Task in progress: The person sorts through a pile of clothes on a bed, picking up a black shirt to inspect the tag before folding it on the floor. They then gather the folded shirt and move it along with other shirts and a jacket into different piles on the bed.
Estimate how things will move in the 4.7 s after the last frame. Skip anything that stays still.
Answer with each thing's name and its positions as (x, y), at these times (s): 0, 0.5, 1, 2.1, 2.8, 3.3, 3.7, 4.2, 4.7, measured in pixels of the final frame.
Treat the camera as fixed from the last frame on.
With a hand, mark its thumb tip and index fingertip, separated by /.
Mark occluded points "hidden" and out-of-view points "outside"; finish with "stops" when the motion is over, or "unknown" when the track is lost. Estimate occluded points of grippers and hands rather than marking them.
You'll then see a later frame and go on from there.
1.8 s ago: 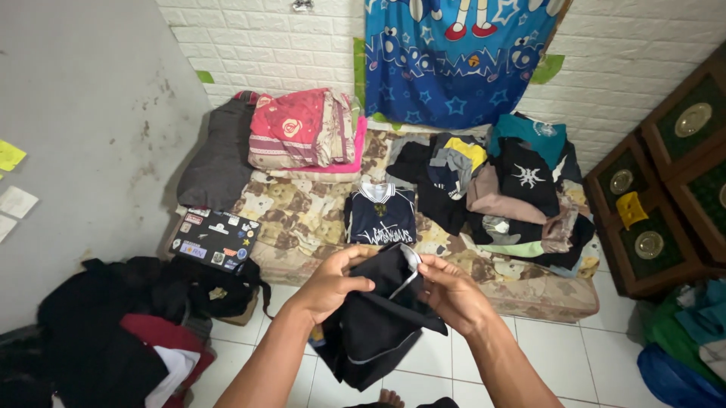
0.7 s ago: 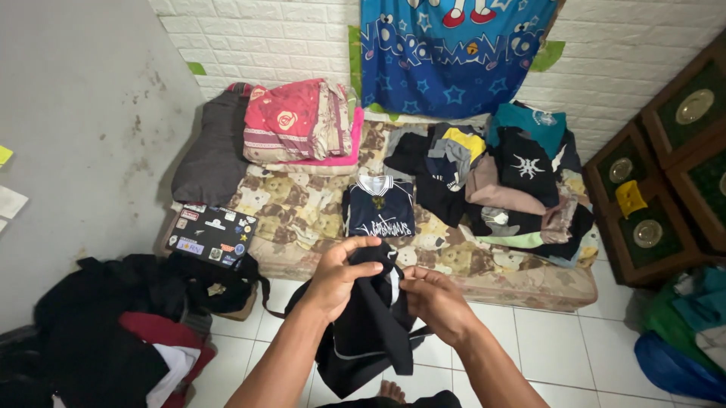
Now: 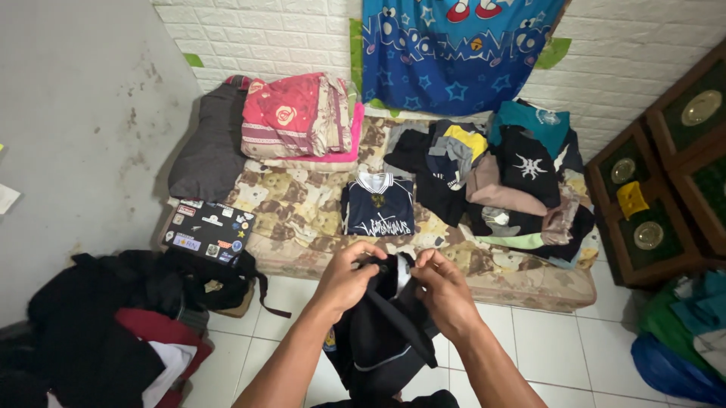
left hand: (375, 269)/(381, 260) (388, 270)/(391, 267) (383, 270)/(390, 266) (379, 262)/(379, 253) (387, 260)/(372, 259) (392, 260)/(374, 260) (393, 260)/(376, 262) (390, 258)/(371, 256) (395, 262)/(404, 253)
right hand: (412, 270)/(421, 267) (402, 268)/(399, 266) (390, 277)/(400, 270) (396, 277)/(398, 274) (397, 270)/(404, 263) (400, 272)/(406, 267) (401, 271)/(407, 267) (397, 270)/(405, 263) (400, 269)/(410, 262)

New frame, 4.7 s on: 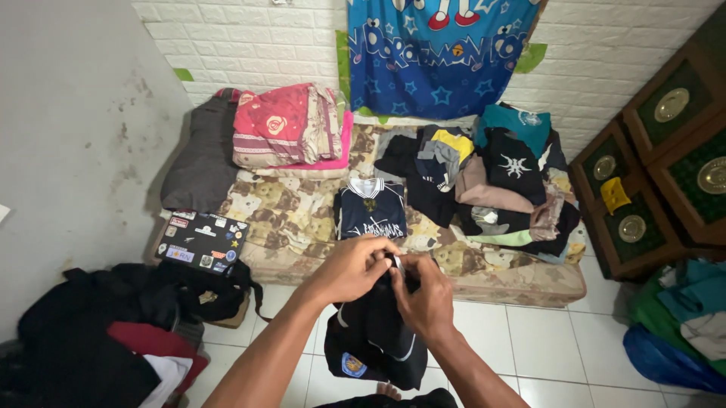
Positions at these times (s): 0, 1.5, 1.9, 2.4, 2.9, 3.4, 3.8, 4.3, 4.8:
black Mechanical Engineering work shirt: (378, 329) (386, 328) (385, 336) (394, 334) (414, 287) (303, 294) (315, 289) (293, 270) (280, 239)
left hand: (388, 264)/(397, 255) (398, 267)/(392, 258) (403, 264)/(393, 258) (393, 263)/(399, 265) (351, 275)/(353, 260) (303, 211)/(324, 219) (295, 274)/(296, 244) (236, 237)/(240, 222) (274, 317)/(235, 240)
right hand: (393, 271)/(403, 263) (408, 263)/(413, 257) (408, 262)/(413, 261) (411, 264)/(416, 266) (519, 179)/(520, 179) (350, 279)/(356, 256) (343, 219)/(345, 216) (340, 226)/(348, 209) (290, 137)/(300, 155)

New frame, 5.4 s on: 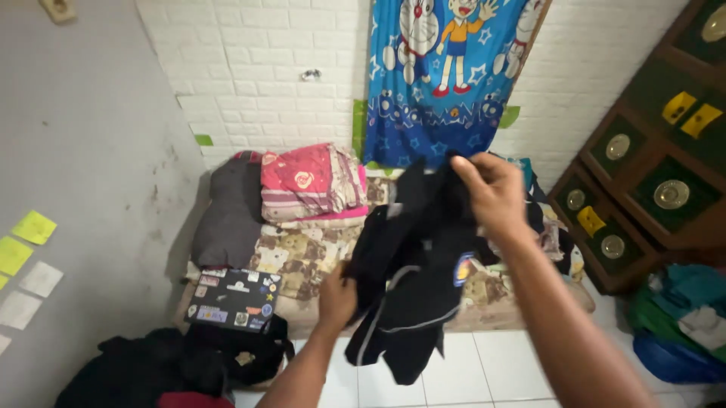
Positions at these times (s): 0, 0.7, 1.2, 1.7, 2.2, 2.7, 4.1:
black Mechanical Engineering work shirt: (411, 266) (393, 259) (416, 254) (414, 297) (492, 377) outside outside
left hand: (352, 274)/(348, 261) (306, 188)/(281, 203) (327, 201)/(292, 208) (346, 262)/(329, 246) outside outside outside
right hand: (458, 162)/(462, 180) (507, 166)/(516, 176) (511, 173)/(524, 167) (524, 234)/(527, 216) (575, 321)/(586, 316) (485, 307)/(492, 307) outside

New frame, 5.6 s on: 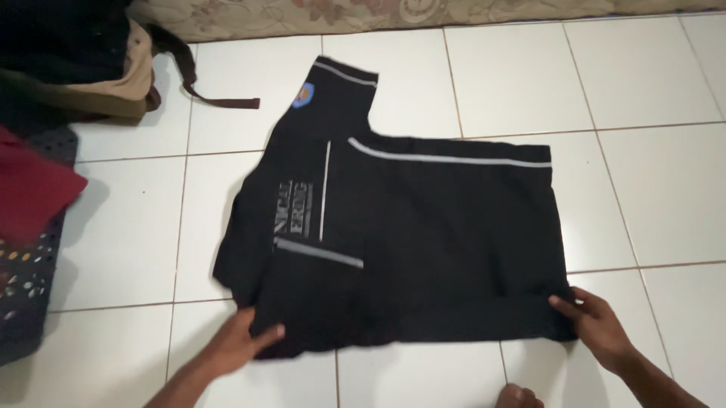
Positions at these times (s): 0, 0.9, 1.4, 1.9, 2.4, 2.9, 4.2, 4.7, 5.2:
black Mechanical Engineering work shirt: (397, 238) (399, 245) (402, 247) (401, 244) (407, 252) (400, 252) (409, 232) (405, 238) (410, 263)
left hand: (280, 326)/(268, 320) (278, 269)/(261, 258) (288, 282)/(267, 272) (284, 282)/(268, 284) (295, 266)/(279, 260) (355, 337)/(355, 284) (304, 180)/(268, 166) (300, 174)/(296, 157) (305, 231)/(279, 201)
right hand: (554, 296)/(554, 299) (562, 303)/(558, 306) (562, 316)/(576, 335) (560, 308)/(573, 314) (563, 316)/(579, 323) (456, 338)/(453, 295) (515, 188)/(515, 161) (533, 185)/(517, 176) (520, 244)/(505, 217)

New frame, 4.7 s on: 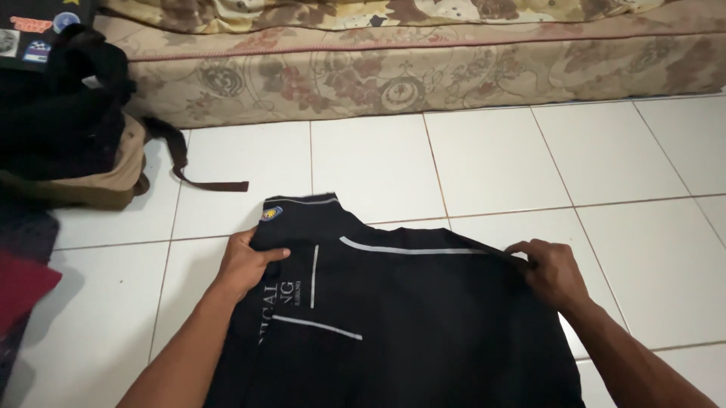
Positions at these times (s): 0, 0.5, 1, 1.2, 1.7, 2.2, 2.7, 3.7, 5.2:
black Mechanical Engineering work shirt: (397, 323) (403, 350) (393, 360) (389, 363) (393, 361) (391, 354) (391, 358) (383, 355) (322, 348)
left hand: (289, 256)/(286, 238) (293, 315)/(268, 281) (274, 306)/(278, 296) (264, 344)/(278, 346) (312, 363)/(294, 339) (335, 390)/(331, 365) (317, 361)/(305, 335) (380, 334)/(360, 290) (368, 280)/(386, 267)
right hand: (527, 265)/(510, 254) (519, 328)/(502, 296) (421, 314)/(433, 278) (359, 375)/(369, 278) (339, 388)/(360, 381) (349, 342)/(358, 355) (346, 322)/(361, 337) (519, 352)/(540, 318) (373, 312)/(376, 288)

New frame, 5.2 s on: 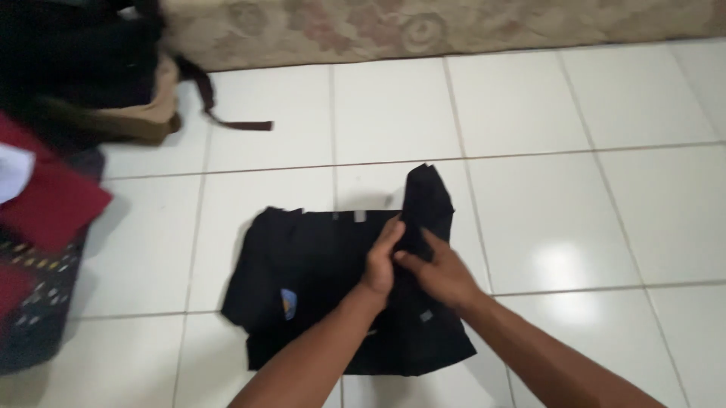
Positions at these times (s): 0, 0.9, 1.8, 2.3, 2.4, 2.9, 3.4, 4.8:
black Mechanical Engineering work shirt: (352, 289) (327, 289) (288, 228) (416, 117) (434, 120) outside outside outside
left hand: (397, 225)/(415, 214) (264, 277)/(255, 273) (252, 233)/(324, 225) (336, 117)/(394, 116) (348, 89)/(409, 86) outside outside outside
right hand: (402, 254)/(405, 233) (349, 283)/(341, 251) (303, 265)/(259, 205) (592, 29)/(619, 28) (585, 56)/(527, 104) outside outside outside

